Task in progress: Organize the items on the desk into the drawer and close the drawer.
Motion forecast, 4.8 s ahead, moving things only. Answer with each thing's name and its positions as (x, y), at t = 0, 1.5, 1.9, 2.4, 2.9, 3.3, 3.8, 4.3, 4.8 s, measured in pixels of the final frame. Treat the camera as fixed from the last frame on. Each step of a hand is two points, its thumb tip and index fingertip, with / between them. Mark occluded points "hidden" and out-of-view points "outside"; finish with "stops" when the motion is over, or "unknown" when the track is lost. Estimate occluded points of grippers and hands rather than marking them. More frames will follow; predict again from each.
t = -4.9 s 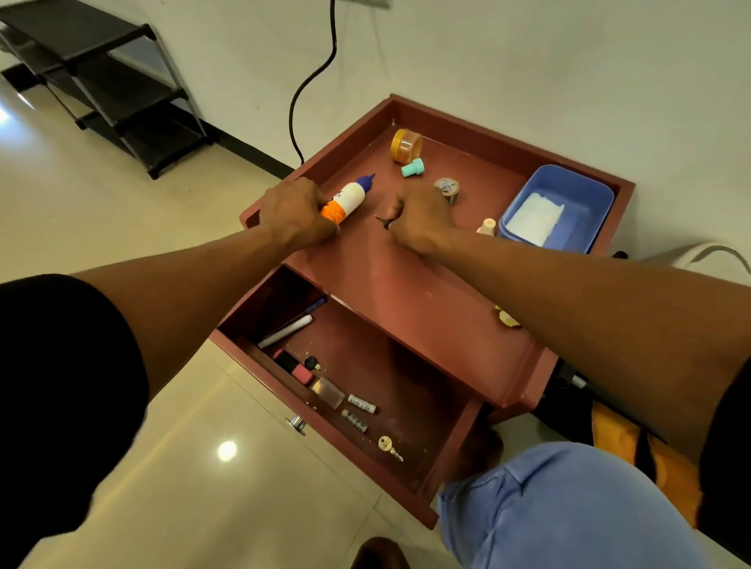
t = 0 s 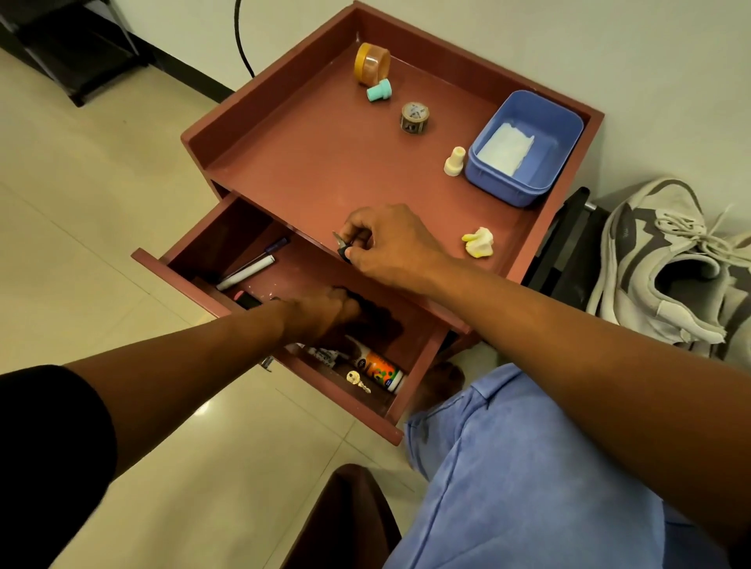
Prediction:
black-headed keys: (344, 246) (291, 311) (295, 315) stops
small teal bottle: (379, 90) (379, 90) (379, 90) (379, 90) (385, 90) (352, 122) (278, 282) (271, 282) (266, 284)
small tape roll: (414, 117) (414, 117) (414, 117) (415, 113) (409, 116) (392, 137) (320, 322) (321, 300) (306, 298)
left hand: (336, 369)/(351, 337) (242, 266)/(236, 279) (328, 188)/(325, 186) (376, 105)/(357, 99) (386, 96)/(377, 90) (356, 136)/(340, 123) (281, 290)/(276, 271) (268, 269)/(278, 255) (258, 265)/(266, 259)
right hand: (356, 252)/(341, 247) (308, 312)/(297, 312) (374, 200)/(359, 200) (415, 105)/(425, 101) (414, 114)/(425, 115) (399, 126)/(413, 143) (333, 327)/(346, 323) (325, 300)/(322, 294) (309, 299)/(306, 292)

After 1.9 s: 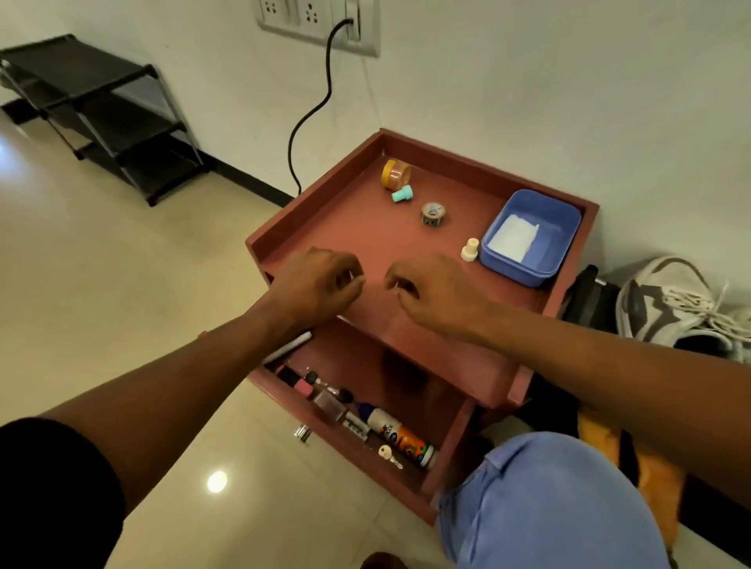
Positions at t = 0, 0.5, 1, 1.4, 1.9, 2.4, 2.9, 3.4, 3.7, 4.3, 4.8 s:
small teal bottle: (402, 194) (402, 194) (407, 194) (382, 224) (321, 359) (309, 356) (304, 358) stops
small tape roll: (433, 214) (433, 212) (428, 212) (415, 232) (356, 395) (353, 372) (339, 370) stops
small cream bottle: (471, 249) (471, 249) (471, 249) (471, 249) (471, 249) (471, 249) (471, 249) (471, 249) (471, 249) (469, 250) (428, 255)
left hand: (364, 278)/(361, 277) (400, 205)/(384, 201) (408, 198)/(401, 193) (385, 235)/(372, 225) (323, 367)/(319, 350) (308, 345)/(316, 331) (299, 341)/(305, 335) (311, 350)/(318, 339) (384, 308)/(382, 308) (410, 236)/(411, 240) (396, 206)/(386, 193)
right hand: (403, 288)/(390, 288) (433, 207)/(441, 204) (432, 212)/(442, 213) (421, 227)/(434, 239) (370, 401)/(382, 398) (359, 373)/(355, 367) (343, 373)/(340, 365) (364, 385)/(352, 369) (417, 334)/(411, 334) (476, 242)/(465, 234) (429, 257)/(421, 257)

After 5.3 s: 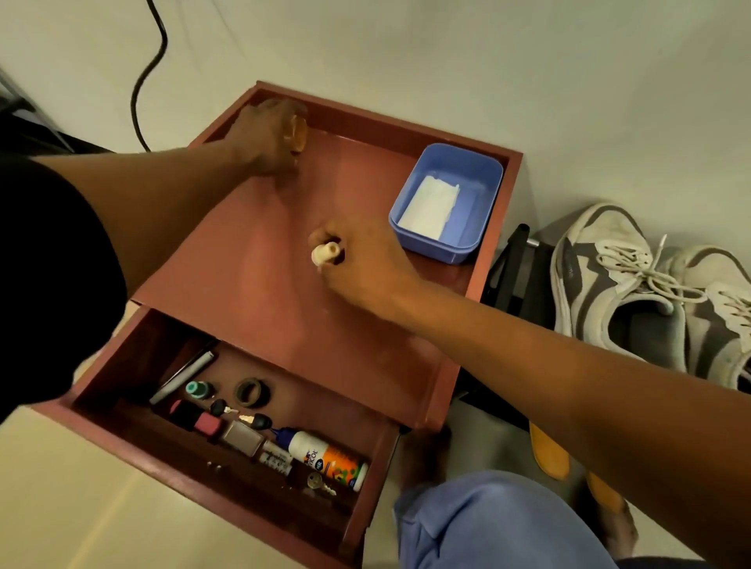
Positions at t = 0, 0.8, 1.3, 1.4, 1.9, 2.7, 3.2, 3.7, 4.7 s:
small cream bottle: (326, 252) (281, 313) (238, 468) (248, 469) (254, 424) (232, 462) outside stops
clear jar with orange lid: (295, 134) (239, 197) (179, 381) (197, 380) (194, 382) (190, 386) hidden hidden hidden
red-brown drawer: (238, 428) (238, 428) (238, 428) (238, 428) (238, 428) (238, 428) (231, 451) (232, 451) (244, 426)
left hand: (293, 170)/(298, 118) (255, 231)/(244, 162) (193, 409)/(195, 360) (207, 404)/(211, 363) (218, 364)/(215, 361) (152, 398)/(154, 345) (180, 516)/(204, 379) (206, 508)/(254, 340) (223, 454)/(258, 337)
right hand: (332, 262)/(315, 253) (284, 311)/(273, 294) (278, 443)/(263, 448) (287, 444)/(275, 447) (296, 414)/(278, 408) (273, 450)/(267, 413) (234, 522)/(242, 432) (240, 531)/(300, 366) (267, 490)/(299, 368)

